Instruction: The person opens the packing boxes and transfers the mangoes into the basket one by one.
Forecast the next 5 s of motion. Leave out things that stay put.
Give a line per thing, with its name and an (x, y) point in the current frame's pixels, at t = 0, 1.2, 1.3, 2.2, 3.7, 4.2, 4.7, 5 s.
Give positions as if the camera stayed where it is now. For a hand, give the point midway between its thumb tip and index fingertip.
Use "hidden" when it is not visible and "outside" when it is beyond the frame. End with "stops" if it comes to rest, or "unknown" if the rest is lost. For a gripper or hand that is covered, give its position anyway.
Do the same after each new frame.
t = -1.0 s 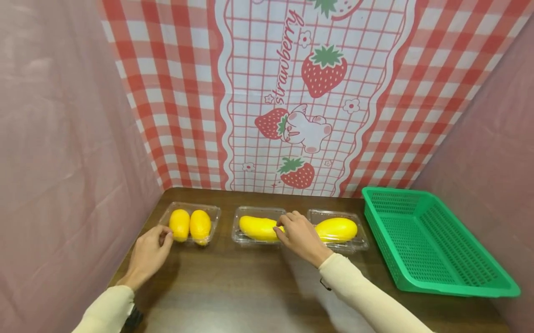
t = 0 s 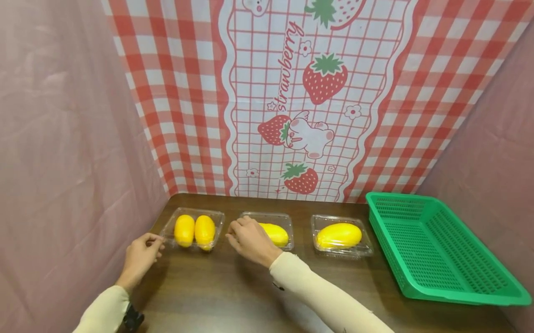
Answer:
right hand: (234, 234) (189, 239) (188, 239) (180, 240) (166, 243) (169, 239) stops

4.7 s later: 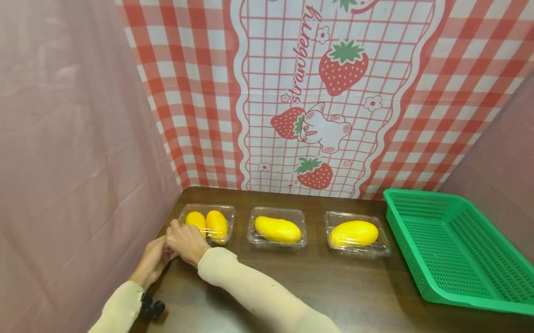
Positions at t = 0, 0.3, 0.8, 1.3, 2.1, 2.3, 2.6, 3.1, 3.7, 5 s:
right hand: (181, 234) (183, 234) (202, 233) (216, 235) (215, 235) (215, 235) (214, 225) (219, 204) (227, 193) (238, 202)

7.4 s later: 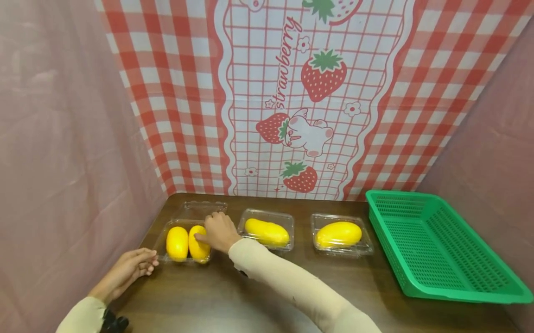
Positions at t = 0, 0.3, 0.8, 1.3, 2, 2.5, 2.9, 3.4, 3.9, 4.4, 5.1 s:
yellow mango: (199, 243) (197, 243) (197, 243) (196, 243) (187, 231) (190, 226) (200, 225) (210, 222) (215, 221) (221, 222) (231, 221)
right hand: (209, 231) (204, 243) (201, 244) (199, 242) (195, 230) (198, 226) (208, 225) (217, 222) (222, 221) (228, 222) (238, 222)

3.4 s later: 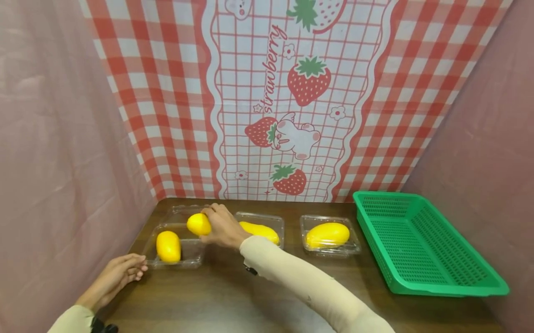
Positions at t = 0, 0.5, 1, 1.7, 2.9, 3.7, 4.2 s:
yellow mango: (199, 225) (204, 223) (211, 225) (221, 223) (244, 219) (256, 222) (267, 218)
right hand: (207, 225) (211, 224) (218, 225) (228, 224) (250, 220) (261, 223) (272, 219)

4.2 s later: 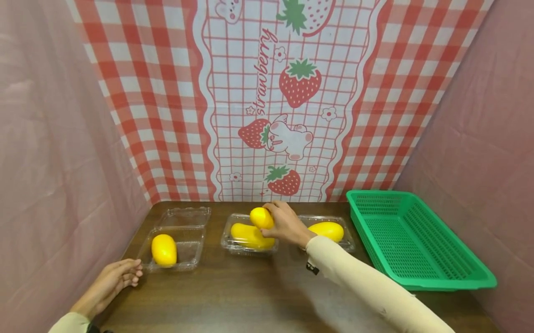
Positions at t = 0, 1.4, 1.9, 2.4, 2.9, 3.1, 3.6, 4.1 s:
yellow mango: (262, 218) (307, 207) (323, 204) (337, 203) (354, 204) (362, 204) (378, 207) (389, 213)
right hand: (267, 219) (311, 208) (327, 205) (341, 204) (358, 203) (365, 203) (380, 206) (390, 212)

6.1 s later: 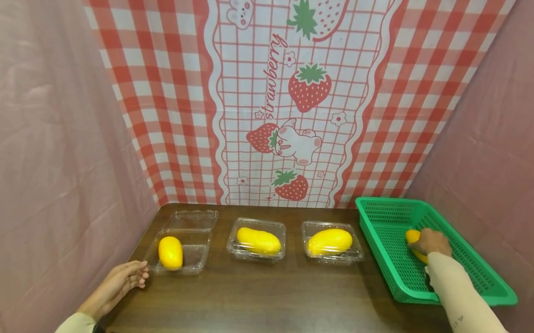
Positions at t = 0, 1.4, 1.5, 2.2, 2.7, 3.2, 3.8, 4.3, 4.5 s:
right hand: (420, 242) (382, 215) (376, 213) (345, 207) (324, 207) (300, 209) (272, 212) (252, 215) (245, 217)

